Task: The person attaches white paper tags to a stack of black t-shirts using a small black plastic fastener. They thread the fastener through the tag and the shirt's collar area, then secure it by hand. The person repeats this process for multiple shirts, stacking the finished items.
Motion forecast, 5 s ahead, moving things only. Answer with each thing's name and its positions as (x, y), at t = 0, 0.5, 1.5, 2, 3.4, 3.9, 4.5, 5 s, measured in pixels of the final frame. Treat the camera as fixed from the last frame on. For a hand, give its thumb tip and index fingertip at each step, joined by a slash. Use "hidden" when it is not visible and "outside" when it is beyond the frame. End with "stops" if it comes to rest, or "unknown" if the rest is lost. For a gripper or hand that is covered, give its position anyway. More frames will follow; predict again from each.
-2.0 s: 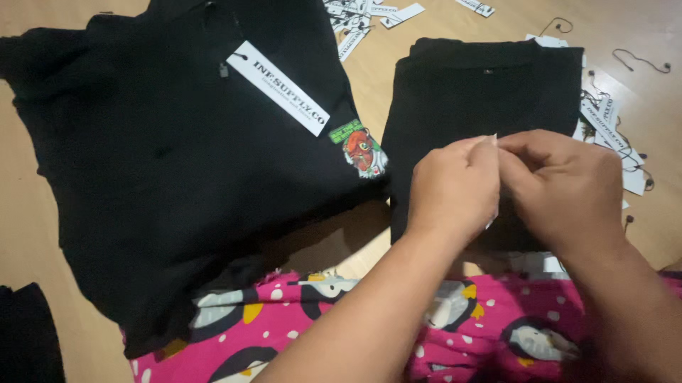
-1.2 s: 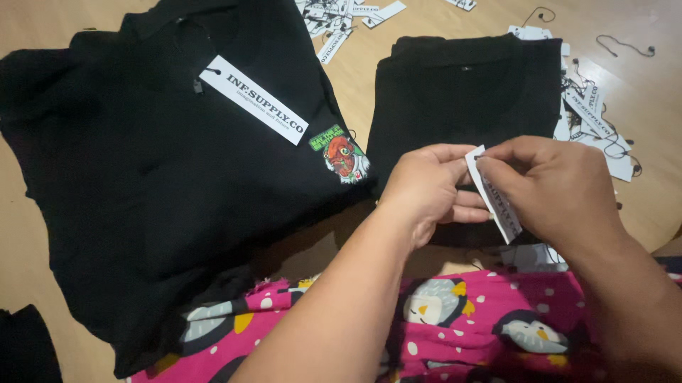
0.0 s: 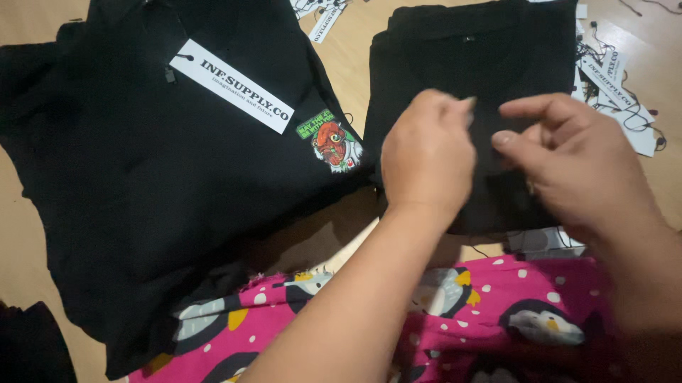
white paper hang tag: (497, 157) (513, 117) (507, 164) (526, 158) (545, 119) (547, 111) (551, 129) hidden
black string tag fastener: (491, 139) (511, 122) (510, 114) hidden hidden hidden hidden hidden
left hand: (461, 102)/(461, 125) (507, 98)/(505, 129) (498, 96)/(502, 114) (510, 82)/(504, 103) (497, 117)/(470, 21) (501, 118)/(468, 24) (500, 136)/(476, 50) (478, 65)/(478, 58)
right hand: (498, 135)/(500, 113) (509, 133)/(513, 124) (514, 132)/(515, 116) (564, 91)/(563, 89) (477, 64)/(483, 60) (475, 62)/(480, 66) (479, 81)/(486, 86) (504, 71)/(502, 74)

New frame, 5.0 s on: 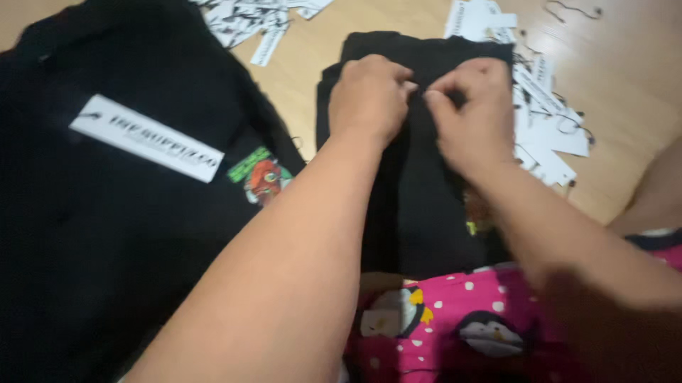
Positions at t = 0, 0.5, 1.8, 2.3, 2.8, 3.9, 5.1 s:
left hand: (411, 85)/(412, 77) (420, 67)/(411, 75) (445, 91)/(424, 76) (453, 102)/(423, 82) (430, 90)/(414, 75) (438, 104)/(422, 100) (436, 106)/(420, 81)
right hand: (434, 92)/(431, 94) (436, 80)/(432, 90) (442, 99)/(440, 103) (451, 90)/(444, 93) (441, 79)/(436, 82) (441, 82)/(437, 81) (435, 88)/(434, 83)

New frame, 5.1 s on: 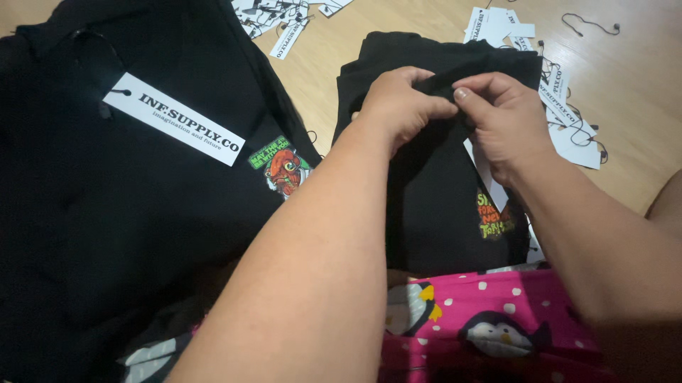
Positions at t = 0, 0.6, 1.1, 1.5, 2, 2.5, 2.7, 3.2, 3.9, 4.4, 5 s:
left hand: (458, 110)/(441, 84) (464, 112)/(438, 80) (448, 102)/(434, 76) (442, 112)/(429, 75) (425, 95)/(434, 105) (424, 82)/(430, 86) (446, 77)/(425, 74) (436, 77)/(435, 95) (432, 78)/(429, 85) (430, 82)/(432, 87) (427, 82)/(428, 86)
right hand: (456, 93)/(455, 87) (457, 92)/(455, 89) (458, 95)/(454, 89) (461, 98)/(458, 94) (461, 96)/(458, 93) (460, 101)/(455, 96) (465, 104)/(459, 103) (456, 111)/(449, 109) (453, 88)/(444, 86) (451, 75)/(444, 74) (444, 90)/(439, 83)

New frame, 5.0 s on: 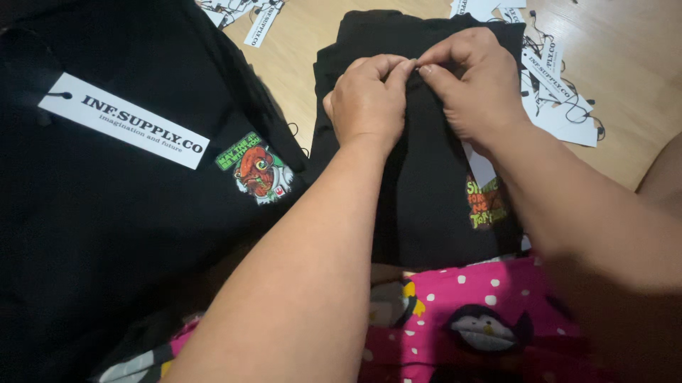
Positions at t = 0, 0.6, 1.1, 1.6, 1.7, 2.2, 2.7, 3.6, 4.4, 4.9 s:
white paper hang tag: (481, 166) (477, 160) (479, 161) (480, 162) (480, 162) (477, 160) (477, 164) hidden (450, 166) (450, 151)
black string tag fastener: (417, 66) (409, 64) (410, 66) (410, 66) (407, 64) (402, 64) (406, 64) hidden (433, 113) (461, 102)
left hand: (408, 62)/(411, 66) (402, 67)/(408, 67) (406, 74)/(410, 67) (402, 68)/(407, 66) (402, 70)/(402, 66) (397, 72)/(398, 64) (396, 70)/(400, 67) (432, 105)/(425, 103) (416, 135)/(424, 126) (420, 143)/(429, 127)
right hand: (427, 70)/(421, 62) (415, 70)/(413, 57) (418, 70)/(417, 66) (421, 68)/(417, 61) (417, 71)/(415, 60) (413, 67)/(407, 64) (418, 67)/(413, 61) (439, 86)/(434, 54) (427, 146)/(441, 115) (486, 106)/(476, 97)

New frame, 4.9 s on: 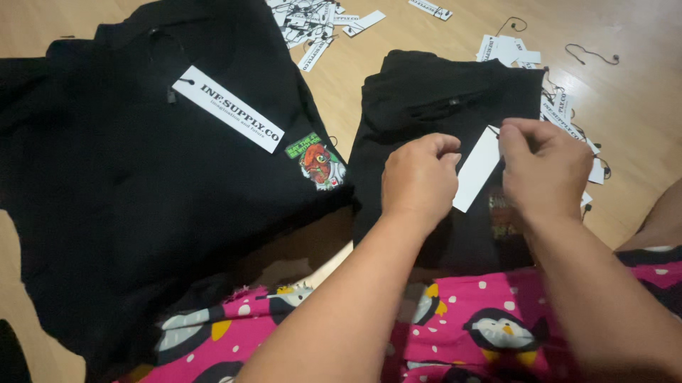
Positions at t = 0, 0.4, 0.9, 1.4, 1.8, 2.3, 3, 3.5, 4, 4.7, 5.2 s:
white paper hang tag: (476, 169) (457, 175) (466, 169) (478, 163) (483, 155) hidden hidden hidden (485, 191) (483, 187) (481, 180)
black string tag fastener: (490, 128) (456, 124) (460, 124) (468, 128) hidden hidden hidden hidden (458, 119) stops
left hand: (452, 158)/(460, 147) (444, 144)/(450, 149) (455, 154)/(462, 149) (462, 154)/(473, 148) (474, 146)/(491, 138) (475, 147)/(482, 136) (469, 154)/(477, 127) (490, 141)/(496, 127) (478, 152)/(486, 139) (474, 148)/(477, 124) (480, 140)/(475, 147)
right hand: (512, 132)/(502, 125) (479, 146)/(466, 137) (474, 164)/(472, 157) (493, 162)/(491, 158) (486, 150)/(497, 135) (479, 158)/(484, 147) (474, 156)/(481, 146) (499, 141)/(511, 131) (495, 156)/(483, 146) (484, 152)/(484, 144) (484, 151)/(490, 142)

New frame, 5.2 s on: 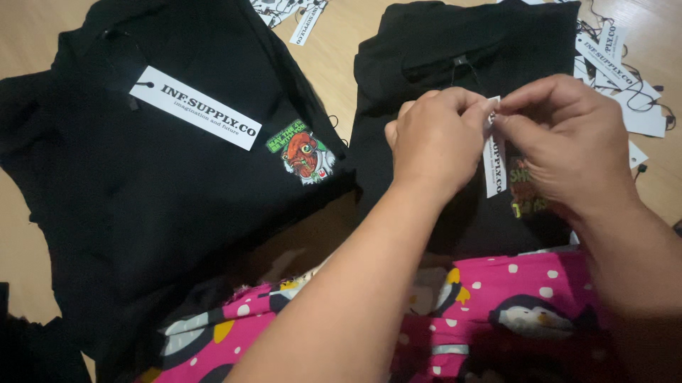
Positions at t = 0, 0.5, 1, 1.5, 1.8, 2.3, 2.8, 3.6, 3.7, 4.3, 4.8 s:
black string tag fastener: (469, 77) (470, 75) (471, 74) (472, 75) (472, 75) (472, 75) (475, 76) (493, 83) (496, 84) (510, 90) (498, 97)
left hand: (490, 104)/(488, 112) (486, 103)/(485, 115) (492, 100)/(490, 114) (490, 101)/(489, 116) (483, 99)/(485, 115) (508, 92)/(508, 116) (505, 98)/(504, 116) (512, 92)/(496, 86) (509, 89)/(498, 104) (498, 87)/(498, 110) (493, 89)/(494, 104)
right hand: (497, 116)/(504, 105) (494, 113)/(520, 86) (495, 113)/(521, 89) (499, 109)/(525, 88) (494, 111)/(518, 91) (503, 108)/(528, 85) (500, 106)/(526, 87) (510, 104)/(531, 85) (511, 100)/(531, 83) (513, 91)/(524, 85) (502, 97)/(518, 88)

